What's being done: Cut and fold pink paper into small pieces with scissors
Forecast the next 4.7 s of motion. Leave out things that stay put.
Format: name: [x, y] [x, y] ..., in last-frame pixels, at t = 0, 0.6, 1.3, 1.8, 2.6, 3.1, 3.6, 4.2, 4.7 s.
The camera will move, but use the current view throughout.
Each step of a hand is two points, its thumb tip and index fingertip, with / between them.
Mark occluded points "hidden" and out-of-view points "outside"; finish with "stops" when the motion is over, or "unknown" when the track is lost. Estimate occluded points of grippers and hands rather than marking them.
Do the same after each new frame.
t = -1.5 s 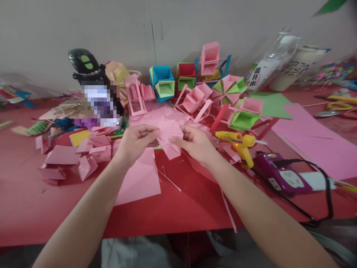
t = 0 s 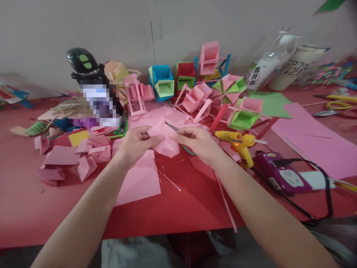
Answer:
small folded pink paper: [165, 139] [165, 136] [166, 130] [166, 132] [161, 138] [162, 137] [166, 134] [168, 134] [171, 136]
left hand: [166, 139]/[161, 137] [162, 137]/[168, 135] [158, 140]/[164, 128] [165, 133]/[168, 132] [159, 137]/[157, 131] [160, 133]/[156, 127] [161, 130]/[162, 124] [166, 130]/[166, 126] [165, 131]/[168, 128]
right hand: [171, 137]/[172, 138] [176, 121]/[174, 132] [173, 130]/[180, 142] [171, 131]/[178, 145] [170, 138]/[163, 130] [168, 138]/[169, 133] [168, 140]/[171, 133] [165, 143]/[174, 136] [163, 145]/[175, 132]

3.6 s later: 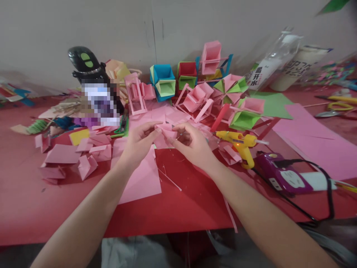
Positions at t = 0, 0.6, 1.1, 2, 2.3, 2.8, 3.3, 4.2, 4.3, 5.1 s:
small folded pink paper: [167, 134] [170, 134] [172, 135] [170, 140] [171, 140] [169, 142] [165, 139] stops
left hand: [163, 129]/[163, 123] [167, 130]/[167, 126] [166, 131]/[170, 128] [169, 134]/[175, 131] [170, 134]/[176, 133] [169, 134]/[172, 134] [161, 129]/[163, 128] [163, 129]/[162, 129] [167, 133]/[164, 128] [160, 129]/[162, 127]
right hand: [169, 140]/[172, 133] [166, 142]/[176, 135] [164, 145]/[176, 132] [171, 133]/[175, 136] [170, 134]/[175, 137] [169, 136]/[173, 139] [170, 135]/[172, 136] [173, 133]/[181, 144] stops

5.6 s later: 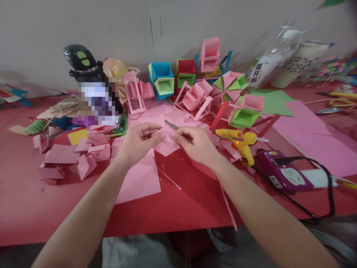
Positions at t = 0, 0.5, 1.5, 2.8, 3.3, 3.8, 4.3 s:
left hand: [167, 135]/[163, 129] [163, 130]/[159, 129] [170, 138]/[165, 134] [165, 133]/[156, 131] [163, 132]/[155, 130] [164, 133]/[157, 130] [168, 139]/[163, 133]

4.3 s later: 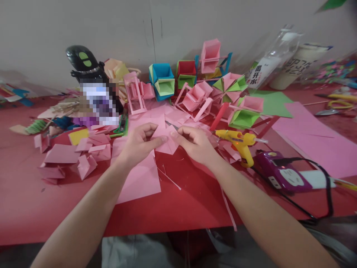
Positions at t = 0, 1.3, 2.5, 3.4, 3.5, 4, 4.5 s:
left hand: [169, 139]/[164, 134] [165, 134]/[159, 130] [168, 135]/[161, 132] [164, 130]/[160, 134] [164, 130]/[161, 132] [166, 137]/[165, 135] [166, 134]/[163, 131]
right hand: [170, 133]/[180, 143] [171, 132]/[183, 142] [170, 134]/[188, 143] [170, 133]/[189, 142] [170, 133]/[189, 142] [168, 140]/[167, 129] [168, 139]/[167, 132]

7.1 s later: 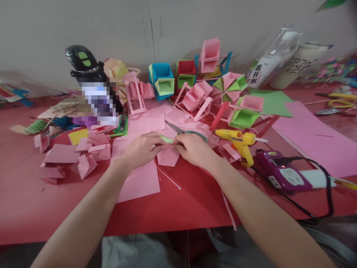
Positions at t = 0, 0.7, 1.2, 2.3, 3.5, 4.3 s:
right hand: [175, 146]/[175, 150] [175, 146]/[177, 151] [173, 149]/[173, 151] [172, 152]/[170, 155] [175, 149]/[170, 151] [172, 150]/[171, 150]

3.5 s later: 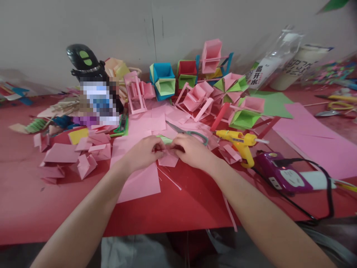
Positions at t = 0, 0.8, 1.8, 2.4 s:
small folded pink paper: [168, 157] [167, 157] [166, 144] [170, 148]
left hand: [164, 152]/[164, 152] [161, 148]/[163, 150] [158, 139]/[159, 144] [168, 148]/[165, 146]
right hand: [175, 149]/[171, 151] [172, 151]/[172, 151] [172, 144]/[172, 140] [174, 142]/[177, 144]

